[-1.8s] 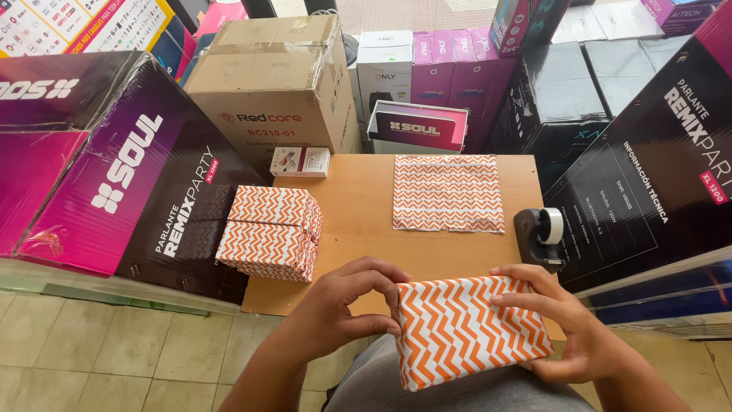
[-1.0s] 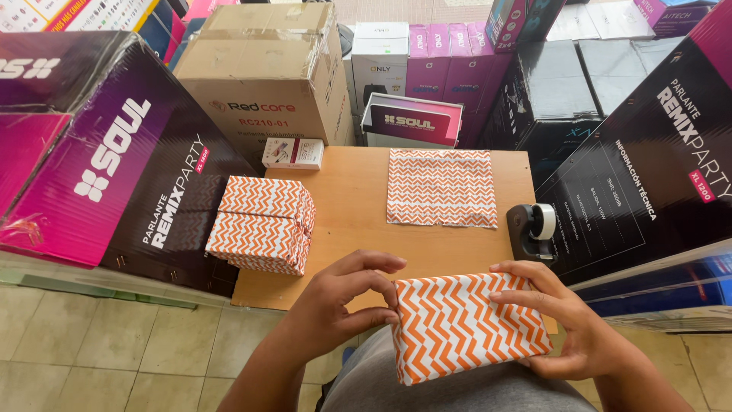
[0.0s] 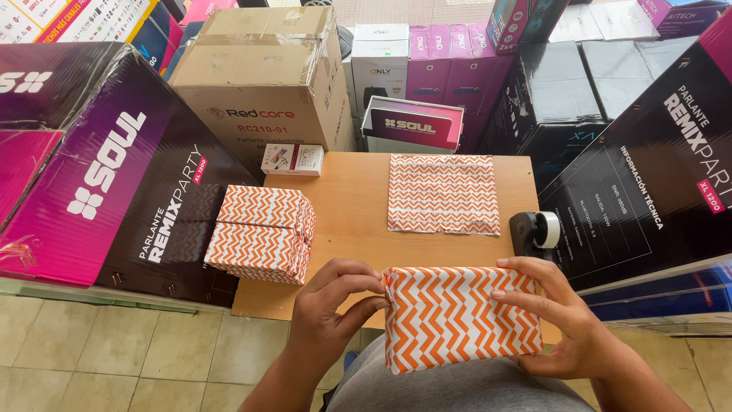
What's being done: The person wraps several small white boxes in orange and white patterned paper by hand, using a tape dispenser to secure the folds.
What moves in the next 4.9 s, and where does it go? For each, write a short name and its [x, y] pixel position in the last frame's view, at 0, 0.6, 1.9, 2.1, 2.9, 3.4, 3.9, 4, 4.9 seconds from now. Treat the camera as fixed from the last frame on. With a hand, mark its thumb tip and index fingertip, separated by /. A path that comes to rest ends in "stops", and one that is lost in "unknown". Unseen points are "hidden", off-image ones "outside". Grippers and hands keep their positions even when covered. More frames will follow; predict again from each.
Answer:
orange and white zigzag wrapping paper: [461, 317] [464, 319] [473, 320] [473, 321] [467, 325] [467, 313] [465, 307] [465, 307] [466, 293]
left hand: [384, 296]/[381, 287] [380, 304]/[384, 305] [377, 337]/[375, 345] [377, 339]/[374, 350] [356, 342]/[354, 350] [344, 342]/[351, 321] [359, 319]/[325, 317] [355, 319]/[321, 317] [274, 306]/[264, 315]
right hand: [516, 343]/[494, 296] [508, 342]/[500, 301] [512, 345]/[510, 301] [513, 344]/[509, 302] [511, 346]/[506, 300] [519, 336]/[512, 294] [519, 334]/[515, 292] [519, 334]/[515, 291] [515, 329]/[511, 280]

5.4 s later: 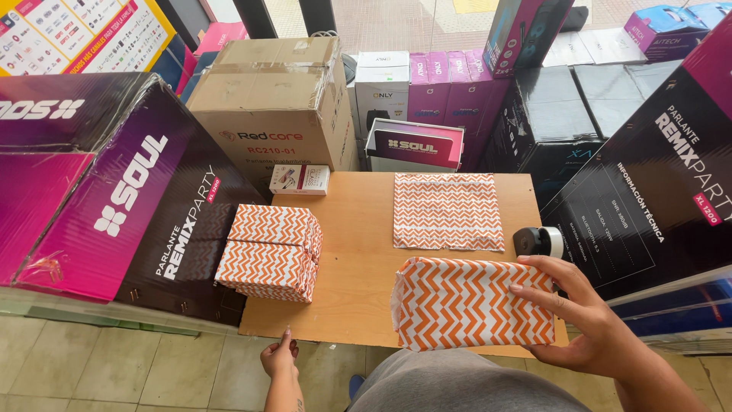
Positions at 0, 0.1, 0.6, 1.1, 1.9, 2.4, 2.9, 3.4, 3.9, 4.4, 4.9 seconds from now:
orange and white zigzag wrapping paper: [474, 303] [474, 303] [473, 297] [467, 300] [462, 307] [463, 326] [462, 336] [458, 290] [444, 291] [448, 289] [451, 293]
left hand: [288, 325]/[278, 348] [287, 322]/[280, 341] [251, 343]/[235, 339] [409, 333]/[391, 307] [415, 323]/[395, 293] [427, 339]/[429, 313] [437, 371]/[415, 344] [411, 311]/[403, 293] [392, 300]/[390, 299] [405, 311]/[406, 302] [416, 318]/[412, 309]
right hand: [524, 338]/[515, 290] [525, 337]/[517, 290] [523, 343]/[522, 272] [516, 347]/[504, 281] [505, 356]/[493, 298] [503, 367]/[487, 312] [509, 368]/[487, 317] [488, 340]/[500, 288] [477, 338]/[485, 298] [479, 336]/[489, 294] [480, 344]/[492, 298]

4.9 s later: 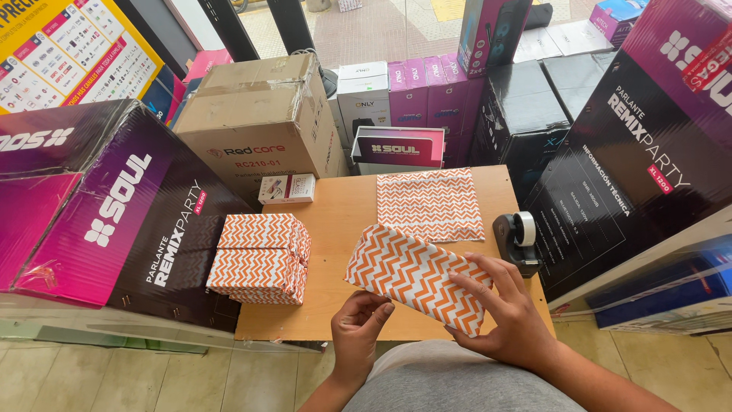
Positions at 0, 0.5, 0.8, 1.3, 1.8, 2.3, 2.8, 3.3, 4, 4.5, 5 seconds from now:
orange and white zigzag wrapping paper: [419, 278] [422, 277] [419, 276] [422, 274] [428, 276] [432, 281] [433, 278] [433, 302] [420, 302] [419, 313] [414, 317]
left hand: [390, 306]/[387, 298] [390, 295]/[385, 298] [388, 293]/[389, 296] [390, 296]/[375, 299] [395, 299]/[373, 303] [395, 306]/[370, 301] [386, 308]/[372, 293] [399, 328]/[412, 273] [405, 351]/[390, 288] [400, 361]/[387, 299] [390, 363]/[382, 304]
right hand: [448, 323]/[451, 277] [446, 323]/[451, 277] [441, 317]/[444, 279] [444, 317]/[449, 275] [454, 318]/[457, 275] [463, 323]/[460, 278] [470, 321]/[467, 269] [460, 333]/[445, 258] [473, 332]/[462, 255] [469, 321]/[463, 271] [478, 337]/[458, 267]

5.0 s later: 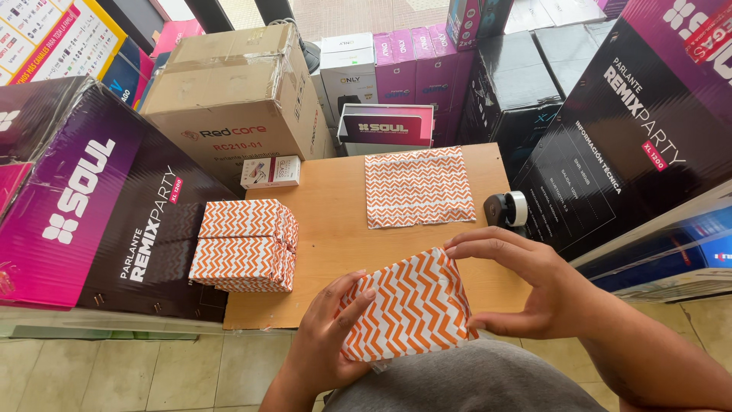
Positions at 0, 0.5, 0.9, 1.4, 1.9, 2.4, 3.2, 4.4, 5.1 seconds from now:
orange and white zigzag wrapping paper: [406, 307] [402, 298] [401, 299] [399, 299] [402, 305] [400, 299] [404, 315] [404, 314] [406, 324]
left hand: [382, 352]/[372, 294] [384, 345]/[365, 295] [362, 335]/[367, 304] [373, 339]/[359, 306] [364, 346]/[362, 314] [376, 342]/[353, 309] [371, 350]/[356, 316] [371, 362]/[360, 318] [380, 360]/[359, 314]
right hand: [472, 328]/[451, 255] [468, 296]/[454, 269] [469, 305]/[468, 277] [481, 308]/[460, 289] [481, 293]/[482, 299] [474, 280]/[485, 289] [460, 306]/[472, 285] [471, 301]/[454, 267] [466, 325]/[465, 304]

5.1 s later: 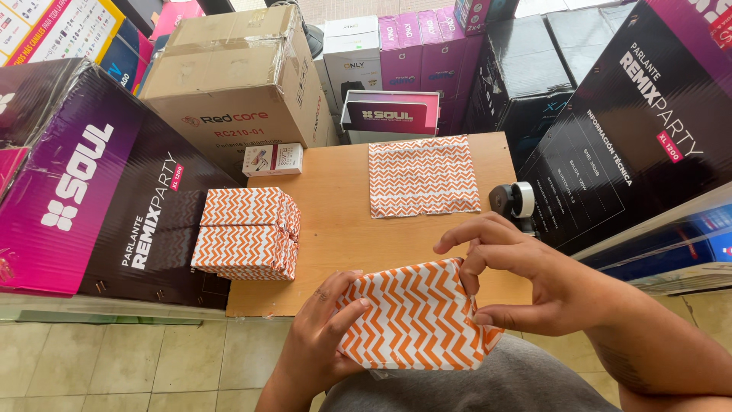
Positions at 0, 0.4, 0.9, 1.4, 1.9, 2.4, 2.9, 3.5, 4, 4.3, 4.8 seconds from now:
orange and white zigzag wrapping paper: [412, 316] [415, 315] [418, 304] [418, 298] [363, 260] [366, 264] [403, 290] [415, 328] [414, 330] [413, 331] [413, 341]
left hand: [384, 351]/[364, 305] [387, 355]/[368, 301] [391, 355]/[371, 296] [384, 346]/[372, 294] [356, 312]/[342, 266] [355, 298]/[353, 260] [379, 307]/[389, 281] [399, 304]/[405, 301] [388, 301]/[402, 301] [384, 299]/[401, 305] [385, 313]/[403, 316]
right hand: [474, 319]/[474, 297] [473, 295]/[474, 298] [486, 288]/[476, 291] [497, 289]/[496, 297] [505, 251]/[499, 245] [521, 288]/[531, 294] [511, 244]/[505, 242] [428, 299]/[419, 290] [427, 301]/[425, 304] [440, 294]/[427, 303] [414, 304]/[413, 302]

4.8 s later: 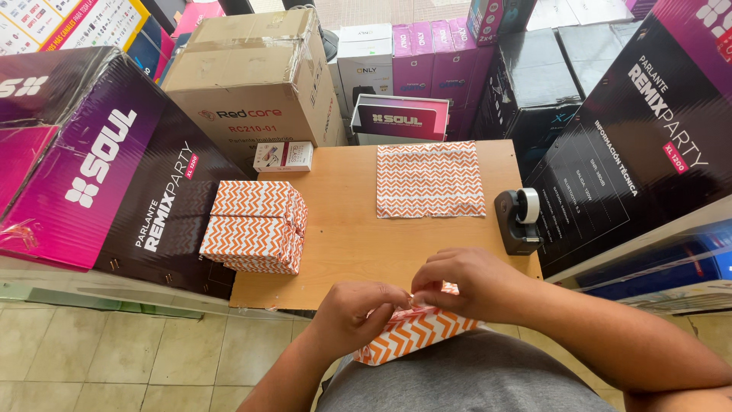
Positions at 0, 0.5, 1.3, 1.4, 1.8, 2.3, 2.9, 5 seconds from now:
orange and white zigzag wrapping paper: [415, 331] [415, 332] [395, 229] [392, 236] [406, 268] [384, 264] [406, 278] [371, 270]
small white screen-glass box: hidden hidden [420, 246] [442, 252] [512, 260] [481, 254] [534, 275] [283, 155]
left hand: [389, 302]/[406, 306] [392, 302]/[400, 304] [351, 261]/[368, 250] [339, 266]/[356, 244] [359, 291]/[362, 259] [327, 269]/[330, 255] [329, 269]/[329, 257] unknown
right hand: [418, 296]/[416, 294] [427, 307]/[428, 301] [441, 261]/[434, 254] [462, 246]/[448, 243] [517, 219]/[482, 211] [500, 232]/[476, 232] [530, 225]/[501, 223] [285, 171]/[286, 151]

